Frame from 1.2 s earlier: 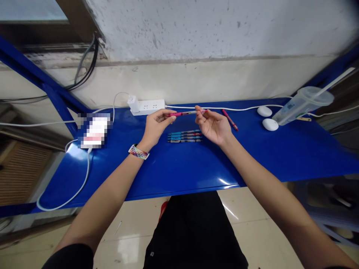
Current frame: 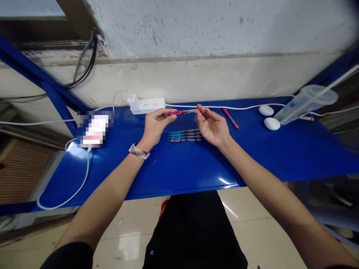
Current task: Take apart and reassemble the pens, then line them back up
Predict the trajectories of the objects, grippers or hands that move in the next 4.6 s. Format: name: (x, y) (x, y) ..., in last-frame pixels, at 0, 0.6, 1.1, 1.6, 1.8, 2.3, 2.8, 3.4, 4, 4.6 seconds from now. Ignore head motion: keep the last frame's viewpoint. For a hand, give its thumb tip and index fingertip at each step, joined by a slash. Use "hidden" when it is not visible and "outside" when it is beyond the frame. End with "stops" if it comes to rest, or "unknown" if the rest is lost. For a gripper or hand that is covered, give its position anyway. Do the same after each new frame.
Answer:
right hand: (204, 108)/(196, 108) (205, 107)/(198, 110) (205, 108)/(201, 104) (211, 106)/(203, 103) (207, 110)/(203, 105) stops

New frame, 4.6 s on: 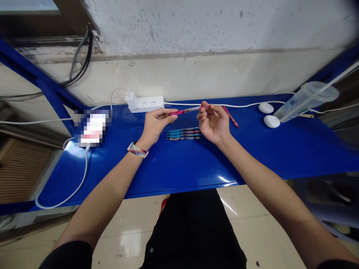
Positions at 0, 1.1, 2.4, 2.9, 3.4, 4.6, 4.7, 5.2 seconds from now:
pink-grip retractable pen: (188, 111) (186, 116) (187, 126) (185, 129) stops
gray-grip black retractable pen: (184, 138) (184, 138) (184, 138) (184, 138) (184, 138) (183, 145) (183, 146) (190, 126)
left hand: (178, 118)/(177, 111) (177, 120)/(178, 114) (177, 119)/(180, 121) (173, 116)/(178, 121) (174, 119)/(178, 124) (173, 118)/(177, 123) (173, 117)/(177, 123) (183, 118)/(182, 125)
right hand: (208, 105)/(205, 103) (197, 114)/(194, 114) (197, 118)/(192, 117) (192, 125)/(186, 122) (193, 126)/(186, 125) (183, 144)/(183, 147) (183, 146)/(183, 145) (188, 127)/(188, 128)

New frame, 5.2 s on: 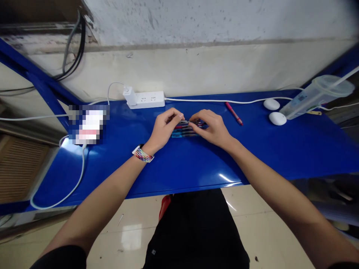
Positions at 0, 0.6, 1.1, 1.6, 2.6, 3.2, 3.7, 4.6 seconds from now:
gray-grip black retractable pen: (192, 123) (187, 110) (187, 111) (185, 110) (188, 105) stops
left hand: (184, 114)/(183, 121) (177, 112)/(177, 110) (179, 108)/(174, 117) (171, 103)/(171, 116) (169, 102)/(168, 112) (167, 106)/(166, 104) stops
right hand: (190, 124)/(190, 125) (201, 107)/(201, 109) (199, 111)/(200, 110) (200, 108)/(201, 107) (204, 104)/(204, 104) (211, 102)/(210, 103) (211, 102)/(210, 101) (211, 98)/(211, 101)

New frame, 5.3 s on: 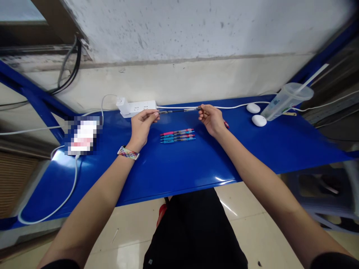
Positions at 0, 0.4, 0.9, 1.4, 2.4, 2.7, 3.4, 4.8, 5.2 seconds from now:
gray-grip black retractable pen: (181, 111) (180, 110) (179, 115) (178, 116) (176, 116) (174, 118) (176, 117) (176, 114) (174, 113)
left hand: (159, 114)/(159, 112) (158, 114)/(158, 111) (164, 117)/(164, 115) (168, 120)/(165, 116) (167, 117)/(166, 114) (169, 121)/(167, 117) (169, 120)/(169, 117) (169, 118)/(167, 114) (168, 117)/(166, 113)
right hand: (200, 105)/(201, 108) (201, 105)/(201, 108) (195, 110)/(195, 111) (190, 113)/(192, 113) (188, 115)/(189, 114) (188, 115)/(188, 115) (189, 114)/(189, 113) (195, 111)/(188, 108) (195, 110)/(188, 112)

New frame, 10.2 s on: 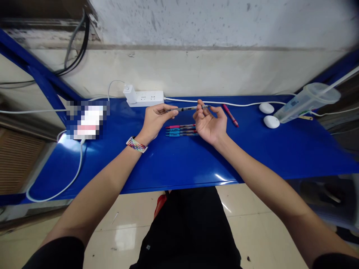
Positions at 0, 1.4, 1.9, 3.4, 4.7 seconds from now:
gray-grip black retractable pen: (186, 108) (185, 110) (185, 109) (185, 123) (183, 129)
left hand: (179, 113)/(178, 109) (179, 112)/(176, 108) (178, 112)/(176, 109) (177, 117)/(178, 119) (172, 120)/(177, 123)
right hand: (208, 107)/(199, 101) (204, 107)/(196, 108) (204, 102)/(192, 103) (198, 119)/(194, 119) (193, 126)/(186, 121)

